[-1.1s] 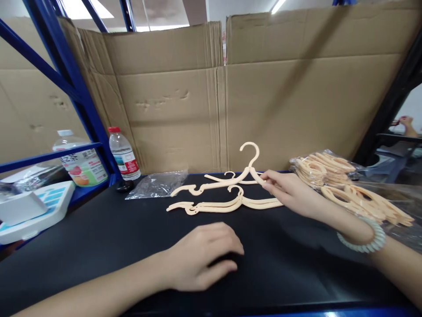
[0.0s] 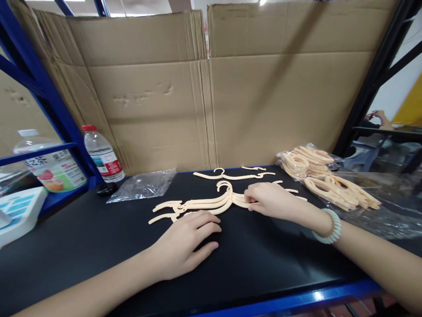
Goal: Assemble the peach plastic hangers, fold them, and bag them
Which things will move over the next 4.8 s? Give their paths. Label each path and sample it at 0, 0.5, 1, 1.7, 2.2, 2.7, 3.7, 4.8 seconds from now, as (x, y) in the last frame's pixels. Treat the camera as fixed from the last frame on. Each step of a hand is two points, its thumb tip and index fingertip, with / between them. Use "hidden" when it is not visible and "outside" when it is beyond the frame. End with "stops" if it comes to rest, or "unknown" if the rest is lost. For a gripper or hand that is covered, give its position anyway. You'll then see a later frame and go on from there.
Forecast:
left hand: (215, 243)/(224, 237) (215, 242)/(225, 232) (215, 241)/(226, 228) (214, 241)/(224, 227) (217, 249)/(231, 236) stops
right hand: (252, 203)/(253, 205) (254, 200)/(254, 202) (256, 196)/(255, 200) (247, 213)/(246, 214) (236, 232)/(234, 232) (233, 233)/(233, 236) (235, 233)/(232, 236) (233, 229)/(230, 234)

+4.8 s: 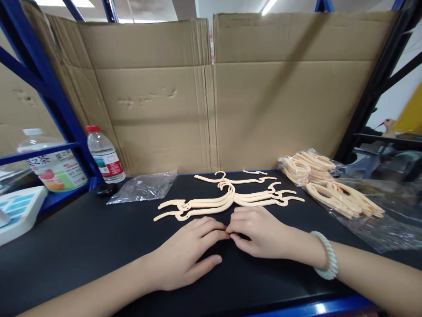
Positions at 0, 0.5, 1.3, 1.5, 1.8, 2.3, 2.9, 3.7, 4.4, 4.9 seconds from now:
small peach hanger end piece: (256, 173) (256, 173) (256, 173) (256, 173) (256, 173) (252, 172) (257, 173) (196, 197) (172, 207) (169, 193)
left hand: (218, 258)/(234, 242) (218, 258)/(235, 239) (219, 258)/(234, 237) (218, 259)/(233, 239) (218, 257)/(234, 235) (217, 259)/(232, 240) (217, 259)/(233, 239) (201, 231)/(199, 224) (208, 210)/(203, 215) (197, 199)/(193, 201)
right hand: (235, 235)/(231, 239) (234, 232)/(232, 237) (235, 230)/(230, 235) (233, 231)/(231, 236) (235, 230)/(229, 237) (253, 176)/(251, 179) (268, 175)/(260, 177) (221, 200)/(215, 201) (245, 179)/(240, 175) (252, 179)/(251, 180)

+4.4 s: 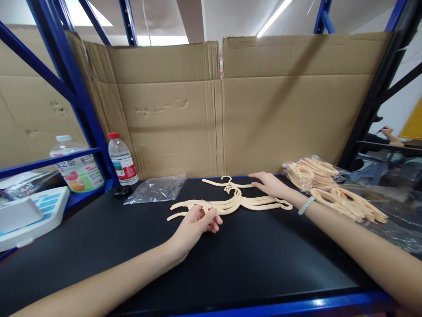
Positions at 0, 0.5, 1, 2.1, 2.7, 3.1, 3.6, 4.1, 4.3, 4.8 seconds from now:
peach folding plastic hanger: (230, 183) (231, 179) (238, 179) (243, 180) (234, 183) (233, 174) (239, 196) (244, 202) (242, 201) (240, 196)
small peach hanger end piece: (190, 204) (187, 192) (174, 191) (181, 192) (175, 194) (177, 195) (188, 220) (189, 216) (190, 214) (195, 203)
left hand: (219, 209)/(214, 214) (210, 199)/(205, 201) (199, 192)/(196, 194) (200, 199)/(196, 200) (196, 203)/(191, 202) (196, 197)/(195, 198) (226, 255)/(246, 255) (227, 251)/(236, 240) (228, 251)/(236, 234) (225, 243)/(232, 225)
right hand: (251, 182)/(246, 179) (257, 183)/(257, 184) (262, 184)/(263, 184) (265, 184)/(267, 184) (262, 187)/(264, 187) (264, 189)/(265, 188) (278, 208)/(280, 205) (284, 208)/(282, 210) (283, 208)/(281, 210) (277, 201)/(276, 203)

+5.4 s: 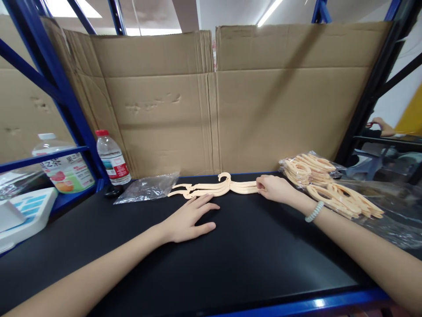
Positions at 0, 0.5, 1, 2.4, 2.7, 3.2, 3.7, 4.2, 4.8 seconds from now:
right hand: (261, 189)/(261, 190) (260, 200)/(258, 194) (260, 205)/(256, 196) (265, 214)/(263, 207) (274, 215)/(272, 218) (275, 218)/(276, 218) (264, 211)/(269, 215) (256, 208)/(263, 212) (257, 205)/(263, 210)

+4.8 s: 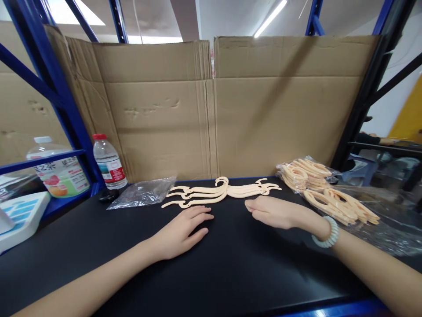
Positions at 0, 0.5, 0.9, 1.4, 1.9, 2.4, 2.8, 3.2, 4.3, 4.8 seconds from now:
small peach hanger end piece: (178, 203) (178, 203) (178, 203) (178, 203) (178, 203) (178, 203) (178, 203) (178, 203) (190, 193) (193, 210)
right hand: (254, 212)/(260, 216) (256, 214)/(262, 219) (253, 218)/(260, 226) (257, 221)/(261, 225) (261, 198)/(261, 203) (266, 193)/(268, 195) (261, 191)/(258, 192) (258, 194)/(259, 196) (261, 200)/(257, 201) (261, 199)/(258, 201)

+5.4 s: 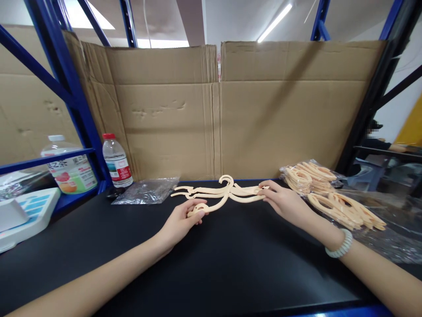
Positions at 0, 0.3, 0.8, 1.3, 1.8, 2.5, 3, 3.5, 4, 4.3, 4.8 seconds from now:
peach folding plastic hanger: (229, 193) (227, 191) (235, 226) (225, 228) (225, 226) (227, 229) (227, 226) (225, 225) (225, 224) (224, 221) (225, 221)
small peach hanger end piece: (198, 209) (197, 207) (202, 207) (214, 208) (215, 208) (220, 209) stops
left hand: (208, 210)/(208, 204) (206, 209)/(207, 202) (211, 210)/(207, 198) (218, 213)/(215, 210) (219, 214)/(217, 209) (218, 217)/(217, 210) (217, 229)/(224, 218) (213, 228)/(220, 222) (213, 228)/(220, 220) (213, 228)/(220, 222) (211, 225)/(218, 220)
right hand: (266, 197)/(257, 197) (262, 200)/(257, 193) (257, 198)/(254, 191) (239, 224)/(233, 222) (240, 231)/(227, 220) (241, 235)/(227, 220) (242, 238)/(228, 212) (242, 233)/(228, 222) (245, 226)/(228, 218) (246, 227)/(229, 217) (248, 223)/(234, 215)

